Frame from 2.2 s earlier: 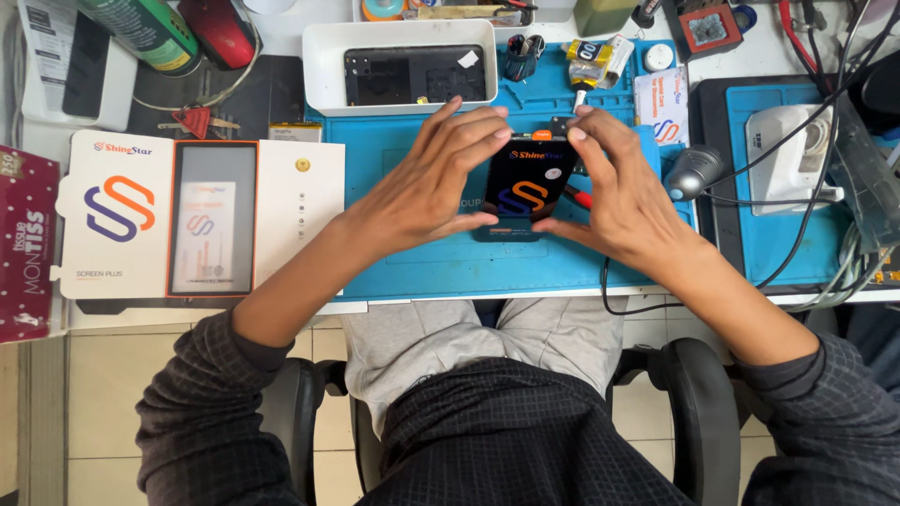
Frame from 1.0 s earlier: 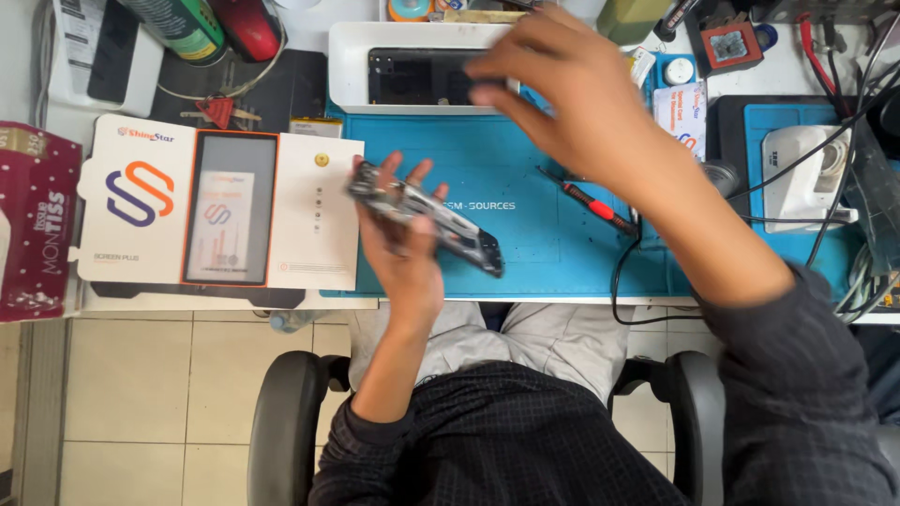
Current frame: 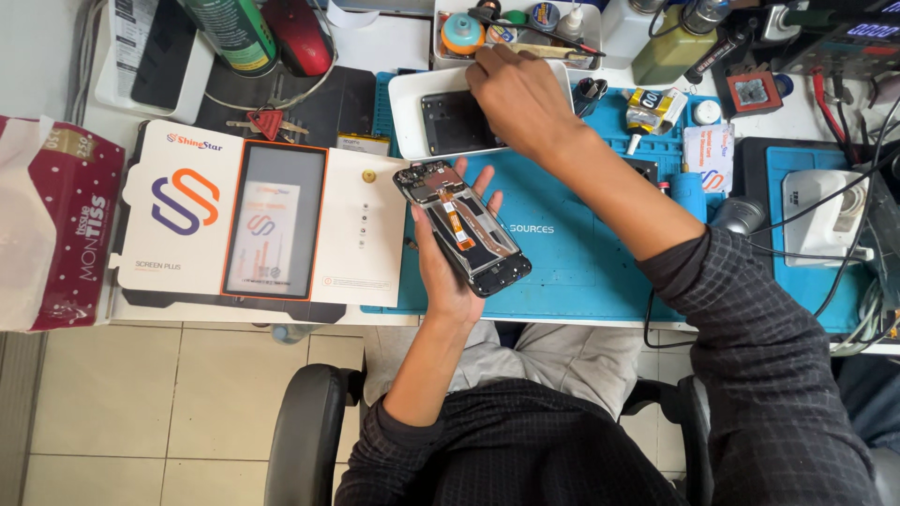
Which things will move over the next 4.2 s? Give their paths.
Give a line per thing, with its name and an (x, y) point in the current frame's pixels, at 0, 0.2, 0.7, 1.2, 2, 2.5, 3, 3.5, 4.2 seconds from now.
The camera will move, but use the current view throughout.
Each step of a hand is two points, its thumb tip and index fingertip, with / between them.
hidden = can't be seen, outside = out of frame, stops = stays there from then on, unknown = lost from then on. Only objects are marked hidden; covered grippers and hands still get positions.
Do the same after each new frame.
disassembled phone with ShineStar screen: (463, 228) (468, 221) (464, 220) (472, 229) (479, 232) (479, 234) (478, 236) (479, 237) (555, 224)
green phone back cover with black inside: (481, 119) (486, 113) (490, 102) (669, 64) (607, 165) (619, 165) (557, 89) (489, 110) (503, 113)
left hand: (411, 205)/(446, 160) (411, 198)/(445, 152) (412, 201)/(438, 155) (427, 206)/(450, 168) (438, 204)/(456, 168) (439, 206)/(457, 170) (441, 209)/(460, 172) (440, 207)/(463, 171) (508, 197)/(563, 152)
right hand: (498, 97)/(487, 84) (498, 93)/(490, 76) (517, 114)/(510, 95) (646, 132)/(667, 132) (577, 214)/(594, 225) (587, 211)/(606, 220) (587, 74)/(594, 65) (499, 81)/(491, 62) (626, 226)/(620, 196)

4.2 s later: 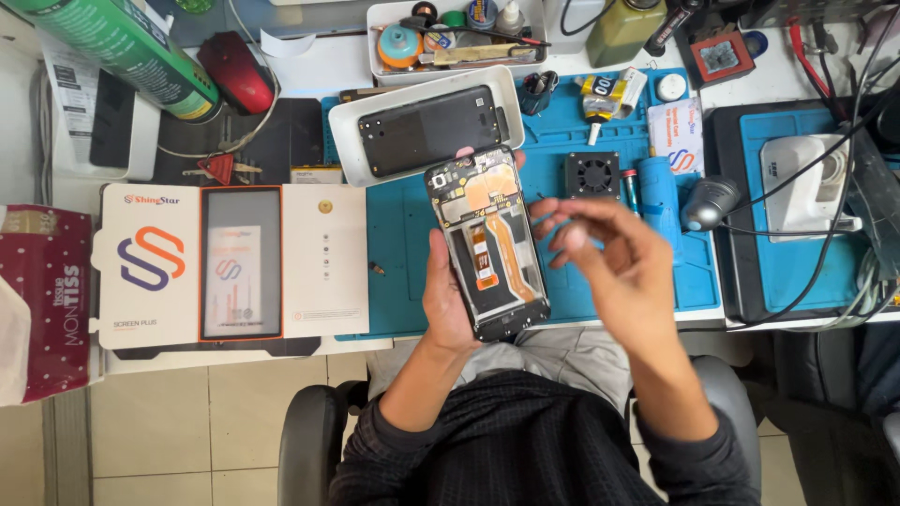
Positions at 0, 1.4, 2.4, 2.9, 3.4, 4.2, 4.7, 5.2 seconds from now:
disassembled phone with ShineStar screen: (488, 243) (513, 251) (508, 237) (510, 240) (512, 239) (515, 253) (517, 255) (513, 234)
left hand: (429, 227)/(492, 163) (513, 238)/(481, 234) (483, 268)/(487, 205) (485, 288)/(489, 206) (479, 275)/(487, 204) (505, 241)/(482, 233) (520, 244)/(494, 241) (485, 251)/(489, 202)
right hand: (563, 234)/(558, 201) (531, 235)/(550, 212) (537, 248)/(548, 189) (527, 283)/(554, 197) (533, 269)/(550, 194) (544, 228)/(564, 224) (539, 237)/(560, 230) (537, 242)/(551, 191)

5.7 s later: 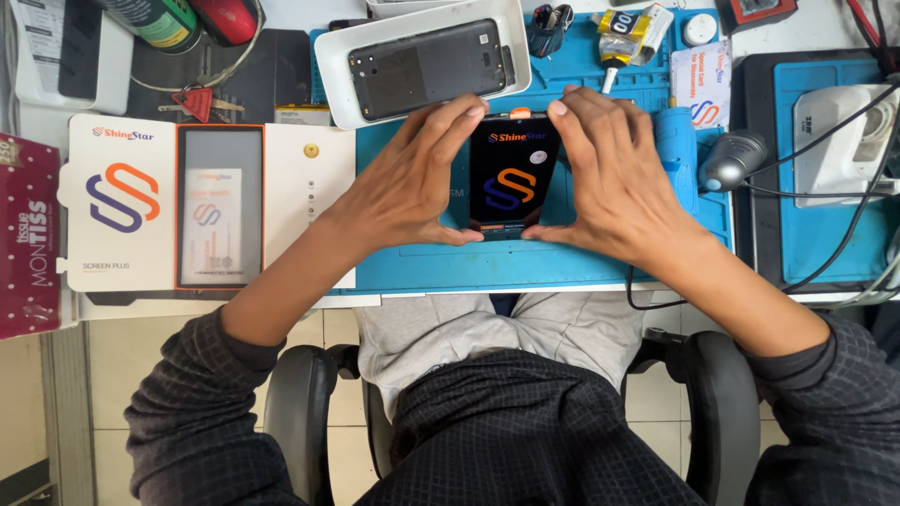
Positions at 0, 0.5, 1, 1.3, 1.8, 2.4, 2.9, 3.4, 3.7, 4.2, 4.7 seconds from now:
disassembled phone with ShineStar screen: (510, 177) (514, 177) (516, 190) (517, 204) (515, 219) (513, 186) (515, 176) (517, 182) (516, 184) (519, 201) (517, 216)
left hand: (478, 243)/(474, 114) (494, 251)/(479, 108) (482, 215)/(488, 138) (488, 194)/(476, 173) (517, 201)/(480, 197) (483, 239)/(481, 138) (494, 253)/(484, 114) (492, 256)/(487, 121) (488, 234)/(487, 133) (489, 196)/(483, 174) (499, 201)/(472, 191)
right hand: (533, 238)/(555, 107) (511, 243)/(561, 104) (552, 206)/(564, 137) (564, 172)/(579, 164) (549, 199)/(583, 191) (538, 216)/(564, 128) (511, 243)/(570, 112) (510, 245)/(572, 119) (533, 227)/(568, 129) (567, 190)/(576, 161) (566, 188)/(575, 187)

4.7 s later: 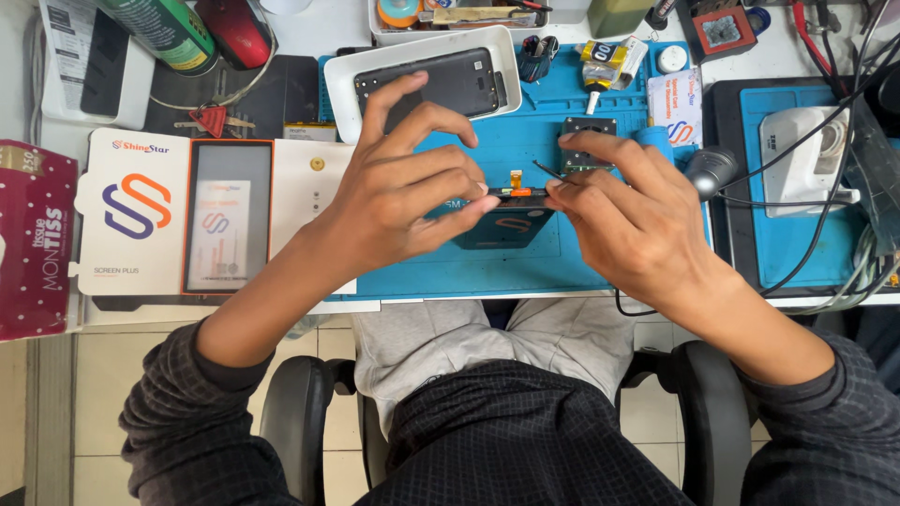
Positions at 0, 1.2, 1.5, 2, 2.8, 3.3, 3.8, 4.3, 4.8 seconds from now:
disassembled phone with ShineStar screen: (509, 218) (507, 218) (505, 214) (505, 202) (508, 197) (509, 189) (513, 198) (512, 202) (505, 199)
left hand: (492, 205)/(468, 196) (493, 212)/(479, 201) (478, 214)/(487, 184) (477, 236)/(492, 155) (480, 269)/(484, 140) (477, 259)/(487, 129) (486, 195)/(487, 168) (499, 197)/(474, 201) (478, 258)/(471, 151)
right hand: (553, 193)/(560, 190) (546, 208)/(555, 188) (535, 220)/(549, 179) (525, 238)/(548, 151) (519, 251)/(557, 134) (532, 247)/(551, 125) (559, 181)/(567, 163) (539, 195)/(564, 181) (529, 246)/(543, 139)

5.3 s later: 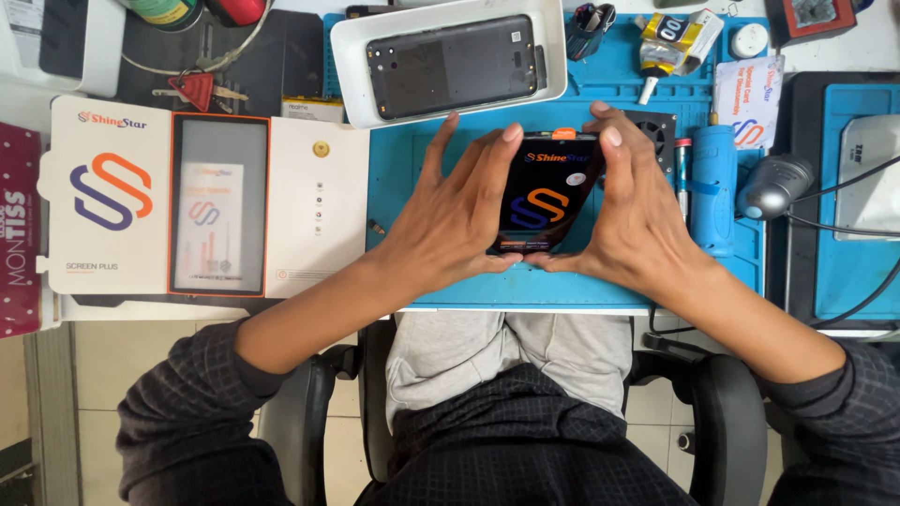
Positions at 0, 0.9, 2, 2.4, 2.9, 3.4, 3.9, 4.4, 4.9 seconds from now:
disassembled phone with ShineStar screen: (541, 197) (544, 209) (548, 222) (542, 212) (534, 199) (539, 199) (536, 193) (539, 205) (555, 222)
left hand: (520, 264)/(509, 134) (503, 240)/(523, 164) (546, 228)/(494, 218) (512, 208)/(500, 196) (499, 238)/(512, 144) (500, 271)/(511, 143) (503, 263)/(508, 123) (501, 203)/(514, 166) (529, 209)/(504, 215)
right hand: (534, 259)/(612, 132) (577, 234)/(614, 164) (571, 222)/(610, 209) (590, 207)/(603, 184) (565, 236)/(599, 143) (542, 255)/(609, 140) (539, 254)/(602, 128) (593, 201)/(610, 159) (588, 223)/(621, 203)

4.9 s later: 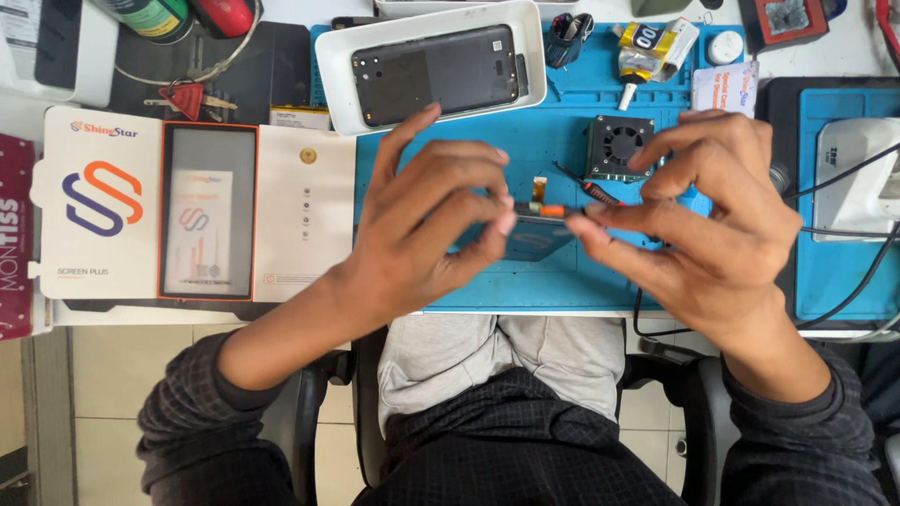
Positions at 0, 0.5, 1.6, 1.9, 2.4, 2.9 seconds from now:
disassembled phone with ShineStar screen: (539, 228) (535, 235) (511, 239) (511, 243) (509, 248) (518, 248)
left hand: (513, 215)/(488, 222) (578, 263)/(511, 205) (503, 311)/(449, 165) (491, 294)/(452, 197) (488, 301)/(449, 214) (485, 293)/(478, 224)
right hand: (571, 228)/(601, 209) (587, 232)/(589, 209) (572, 296)/(630, 159) (565, 293)/(587, 185) (563, 300)/(572, 208) (599, 275)/(597, 230)

